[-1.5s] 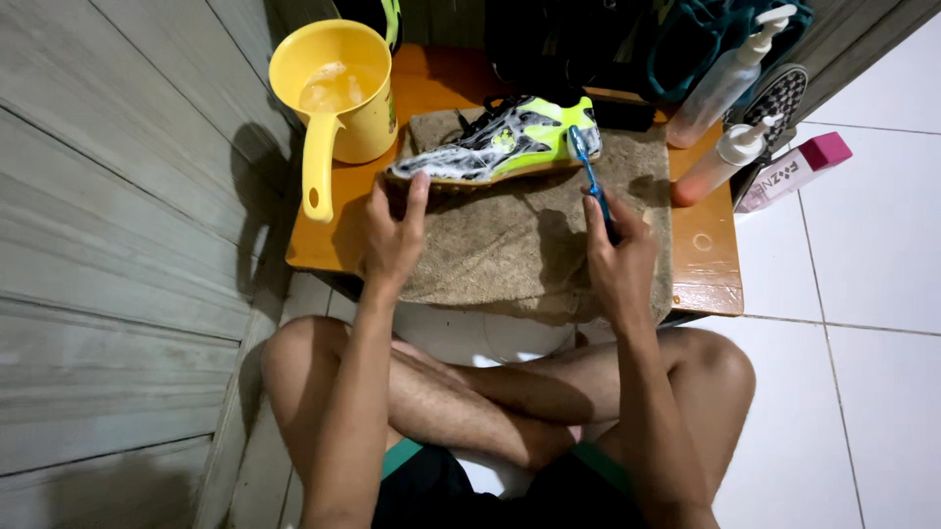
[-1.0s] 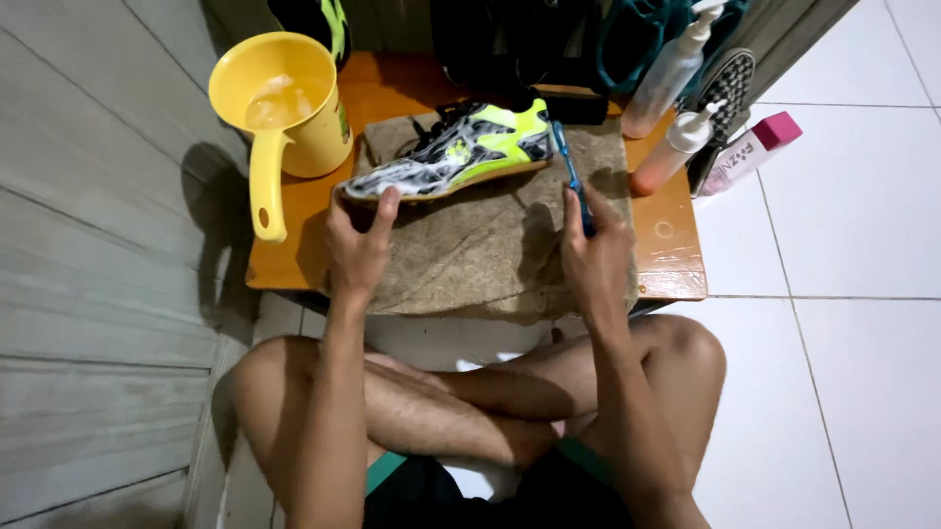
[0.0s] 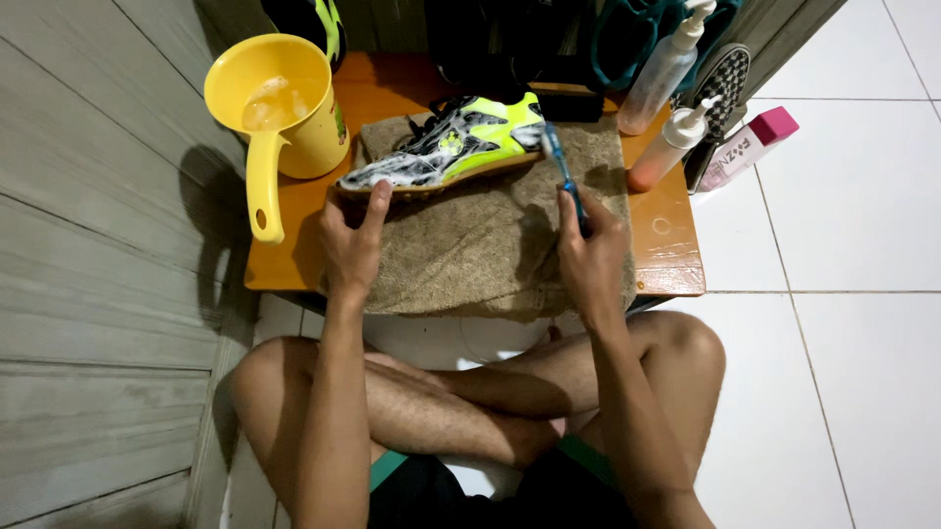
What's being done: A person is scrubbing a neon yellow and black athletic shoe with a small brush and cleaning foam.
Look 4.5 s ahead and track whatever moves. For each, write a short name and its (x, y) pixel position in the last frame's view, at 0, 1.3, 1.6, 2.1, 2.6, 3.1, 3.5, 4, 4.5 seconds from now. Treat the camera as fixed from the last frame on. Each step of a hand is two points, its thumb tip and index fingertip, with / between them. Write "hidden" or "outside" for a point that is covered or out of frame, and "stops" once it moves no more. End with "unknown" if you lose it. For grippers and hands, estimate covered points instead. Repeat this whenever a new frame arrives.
blue toothbrush: (568, 176) (543, 169) (565, 162) (562, 173) stops

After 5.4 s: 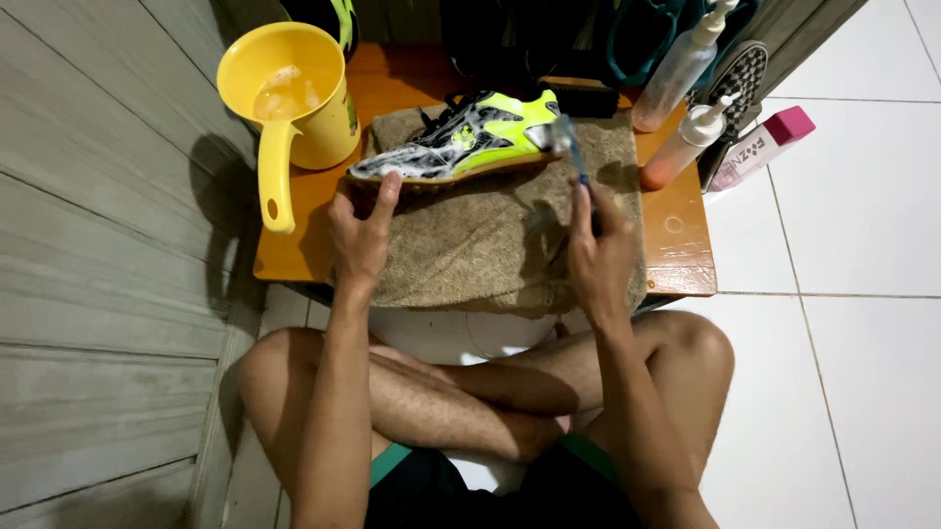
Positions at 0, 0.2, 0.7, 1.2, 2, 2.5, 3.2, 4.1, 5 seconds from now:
blue toothbrush: (579, 170) (583, 170) (581, 166) (575, 176) (565, 177) (567, 182) (581, 146) (557, 161) (542, 142)
right hand: (584, 190)/(574, 180) (581, 191)/(571, 183) (571, 187)/(565, 175) (567, 191)/(560, 182) (558, 193)/(554, 187) (568, 201)/(560, 198) (576, 163)/(564, 157) (562, 178)/(557, 173) (534, 164)/(537, 167)

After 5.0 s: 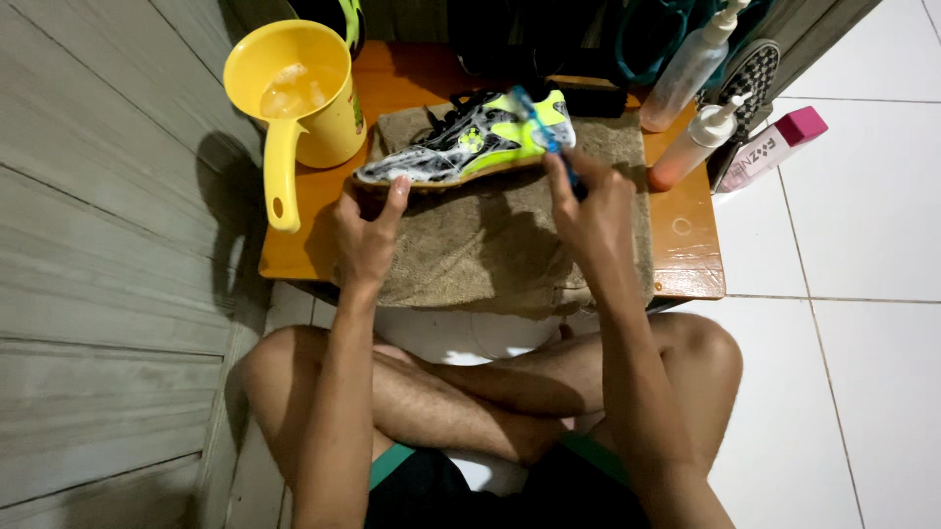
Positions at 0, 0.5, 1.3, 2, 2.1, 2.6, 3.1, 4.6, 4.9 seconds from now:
neon yellow and black athletic shoe: (470, 141) (470, 142) (468, 139) (470, 146) (471, 148) (467, 154) (475, 167) (491, 174) (489, 176)
blue toothbrush: (548, 141) (560, 149) (545, 173) (542, 174) (543, 165) (512, 177) (494, 212) (441, 209) (429, 218)
left hand: (409, 185)/(388, 179) (410, 182)/(389, 177) (412, 180)/(389, 178) (418, 187)/(392, 179) (415, 188)/(389, 181) (421, 203)/(392, 185) (427, 226)/(389, 175) (376, 236)/(393, 182) (371, 238)/(390, 189)
right hand: (540, 163)/(543, 166) (553, 166)/(548, 176) (552, 186)/(541, 189) (525, 198)/(524, 191) (541, 190)/(534, 183) (500, 206)/(504, 199) (481, 243)/(488, 240) (423, 228)/(436, 231) (427, 249)/(443, 247)

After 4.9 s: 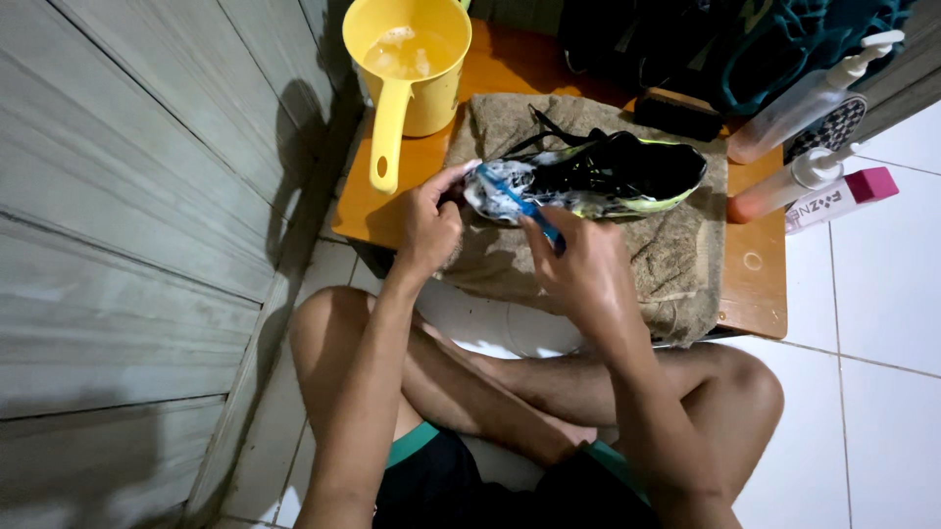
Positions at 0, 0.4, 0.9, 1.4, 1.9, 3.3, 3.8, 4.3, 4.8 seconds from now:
neon yellow and black athletic shoe: (585, 175) (585, 177) (586, 178) (585, 176) (588, 176) (597, 140) (587, 132) (594, 130) (582, 139)
blue toothbrush: (523, 206) (540, 225) (539, 227) (541, 239) (559, 240) (606, 178) (608, 182) (628, 179) (662, 168)
left hand: (452, 214)/(482, 169) (450, 212)/(478, 166) (451, 213)/(477, 170) (452, 212)/(481, 164) (487, 225)/(505, 160) (531, 173)/(500, 150) (532, 153)/(486, 140) (556, 154)/(492, 123) (538, 144)/(475, 115)
right hand: (518, 235)/(528, 236) (538, 237)/(547, 238) (537, 235)/(546, 232) (542, 268)/(542, 254) (559, 271)/(558, 251) (591, 202)/(588, 202) (596, 206)/(600, 191) (618, 203)/(614, 194) (661, 198)/(650, 187)

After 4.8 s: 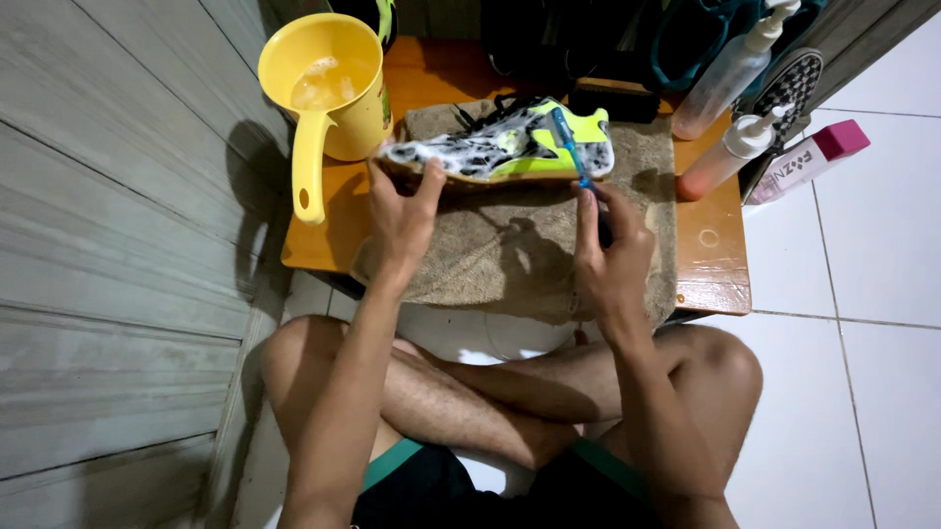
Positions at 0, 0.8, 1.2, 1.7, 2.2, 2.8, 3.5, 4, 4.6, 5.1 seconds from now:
blue toothbrush: (578, 163) (566, 168) (562, 182) (579, 179) (566, 155) (598, 164) (617, 164) (626, 165) (625, 171) (625, 174)
left hand: (455, 156)/(398, 136) (452, 166)/(407, 153) (450, 180)/(410, 164) (443, 184)/(412, 172) (444, 186)/(411, 171) (443, 174)/(405, 160) (442, 181)/(408, 167) (441, 171)/(398, 156) (441, 157)/(400, 150) (448, 155)/(397, 147)
right hand: (582, 192)/(571, 183) (562, 201)/(553, 188) (579, 192)/(566, 186) (589, 194)/(579, 189) (562, 166)/(563, 161) (596, 183)/(588, 178) (614, 182)/(598, 192) (627, 179)/(609, 194) (625, 183)/(611, 194) (615, 188)/(601, 200)

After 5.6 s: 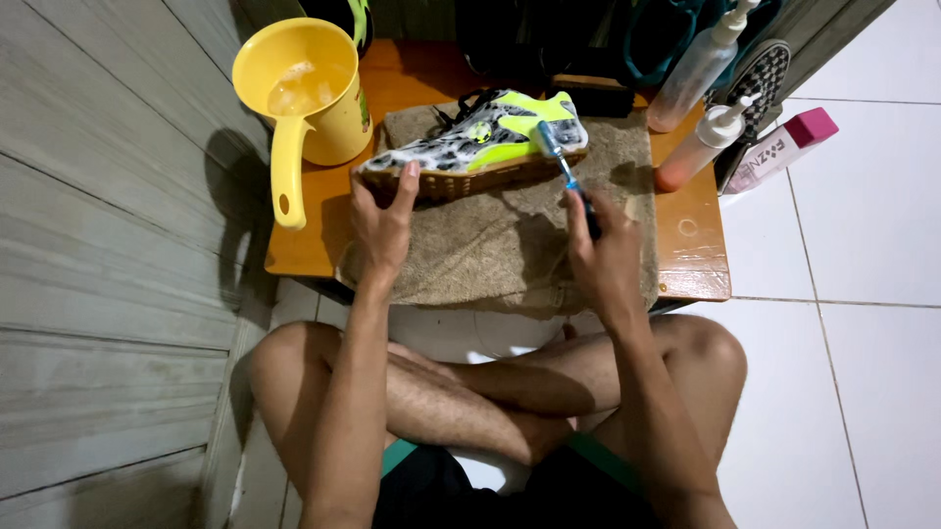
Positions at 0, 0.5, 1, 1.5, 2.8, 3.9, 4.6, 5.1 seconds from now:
blue toothbrush: (568, 176) (556, 177) (595, 161) (579, 169) (510, 190) (537, 175) (551, 176) (561, 165)
left hand: (429, 160)/(380, 154) (427, 169)/(390, 160) (429, 178)/(397, 173) (422, 175)/(394, 175) (426, 173)/(394, 170) (429, 166)/(395, 163) (432, 176)/(396, 171) (428, 178)/(396, 175)
right hand: (570, 194)/(561, 207) (564, 193)/(557, 199) (591, 180)/(582, 192) (573, 191)/(564, 201) (520, 210)/(516, 208) (523, 202)/(525, 197) (558, 198)/(560, 182) (557, 192)/(552, 165)

